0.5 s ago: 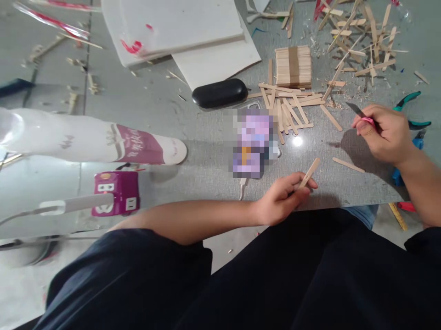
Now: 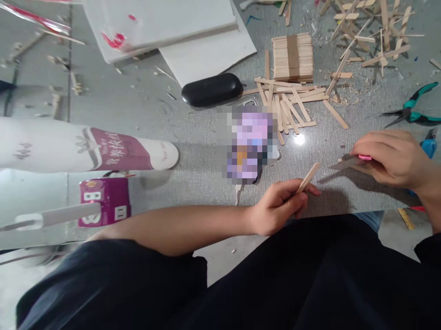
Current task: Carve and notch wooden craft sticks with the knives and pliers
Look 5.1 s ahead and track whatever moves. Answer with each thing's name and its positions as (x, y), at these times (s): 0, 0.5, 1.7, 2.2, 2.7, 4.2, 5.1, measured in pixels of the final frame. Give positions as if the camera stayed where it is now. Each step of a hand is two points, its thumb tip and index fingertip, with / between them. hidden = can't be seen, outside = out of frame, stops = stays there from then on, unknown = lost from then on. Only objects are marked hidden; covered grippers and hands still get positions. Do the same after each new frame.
wooden craft stick: (307, 180) (317, 182) (312, 190) (315, 188) (311, 187) (308, 184) (314, 176)
pink-handled knife: (358, 159) (359, 168) (354, 175) (342, 175) (333, 179) (330, 177) (346, 175)
left hand: (309, 195)/(319, 197) (315, 199)/(328, 193) (301, 202)/(289, 219) (299, 189)/(293, 202) (297, 185)/(289, 204) (301, 188)/(301, 202) (301, 184)/(303, 201)
right hand: (355, 158)/(355, 163) (347, 173)/(347, 171) (340, 180)/(354, 183) (340, 175)/(348, 176) (334, 178)/(345, 178) (331, 176)/(338, 175) (335, 182)/(346, 175)

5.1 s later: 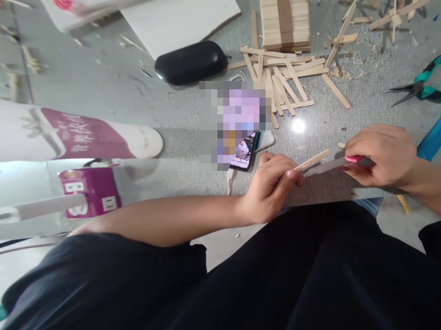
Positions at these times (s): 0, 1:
wooden craft stick: (311, 161) (338, 132)
pink-handled knife: (346, 160) (376, 120)
left hand: (297, 170)/(300, 189) (332, 197)/(341, 190)
right hand: (334, 168)/(346, 161) (359, 127)/(362, 130)

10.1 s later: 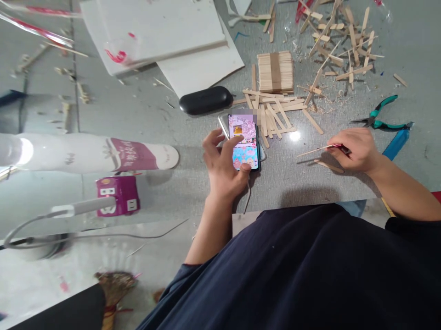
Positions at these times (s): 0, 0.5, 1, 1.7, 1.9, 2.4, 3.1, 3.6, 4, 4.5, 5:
wooden craft stick: (312, 151) (312, 154) (312, 154) (313, 154) (312, 155) (307, 164) (308, 164) (314, 154) stops
left hand: (250, 166)/(242, 138) (247, 167)/(245, 141) (250, 158)/(241, 140) (233, 149)/(233, 145) (235, 149)/(235, 145) (284, 180)/(284, 170) (254, 175)/(256, 171) (244, 183)/(242, 171) (238, 168)/(234, 155) (244, 169)/(240, 157) (248, 172)/(244, 159)
right hand: (325, 149)/(330, 149) (325, 152)/(329, 152) (324, 153)/(329, 152) (322, 151)/(325, 150) (322, 151)/(325, 150) (315, 159)/(321, 158) (315, 156)/(323, 157) (325, 146)/(335, 150) (324, 148)/(331, 152) (323, 148)/(330, 151) (321, 151)/(331, 151)

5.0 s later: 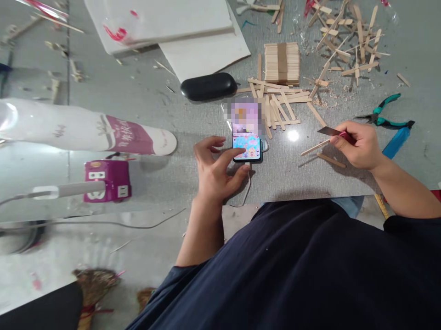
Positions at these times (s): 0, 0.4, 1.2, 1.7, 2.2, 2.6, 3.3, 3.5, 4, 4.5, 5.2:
wooden craft stick: (315, 147) (315, 147) (316, 146) (316, 146) (316, 146) (315, 145) (311, 140) (305, 141) (302, 143) (306, 143) (312, 152)
pink-handled knife: (338, 134) (339, 133) (339, 134) (339, 134) (338, 133) (337, 133) (330, 121) (318, 142) (316, 146) (320, 159) (316, 158)
left hand: (248, 164)/(245, 151) (248, 165)/(244, 149) (242, 164)/(236, 149) (262, 179)/(254, 152) (250, 177)/(247, 161) (258, 180)/(254, 158) (308, 149)/(307, 157) (306, 151)/(304, 156) (304, 150)/(302, 158) (304, 153)/(303, 157) (303, 157)/(308, 155)
right hand: (325, 143)/(334, 145) (328, 140)/(334, 144) (328, 140)/(334, 144) (328, 139)/(333, 144) (328, 139)/(334, 143) (325, 138)/(333, 143) (319, 129)/(325, 132) (320, 144)/(322, 148) (318, 150)/(326, 156) (314, 162)/(317, 167) (313, 162)/(319, 166)

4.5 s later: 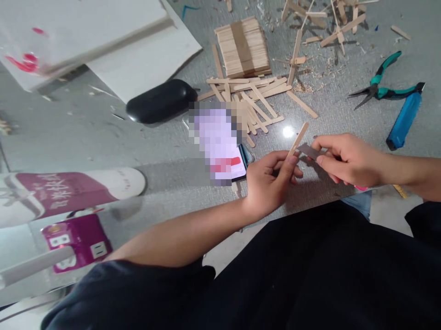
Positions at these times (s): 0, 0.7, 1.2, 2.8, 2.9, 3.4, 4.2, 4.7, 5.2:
wooden craft stick: (298, 141) (308, 153) (313, 163) (317, 169) (314, 169) (302, 145) stops
pink-handled knife: (319, 157) (315, 157) hidden hidden (314, 159) (313, 157) (330, 179) (331, 179) (320, 164)
left hand: (298, 156)/(300, 158) (297, 162)/(304, 157) (298, 171)/(308, 157) (307, 176)/(303, 184) (306, 175)/(301, 183) (300, 156)/(304, 161) (303, 163)/(306, 174) (306, 164)/(312, 169) (303, 165)/(311, 166)

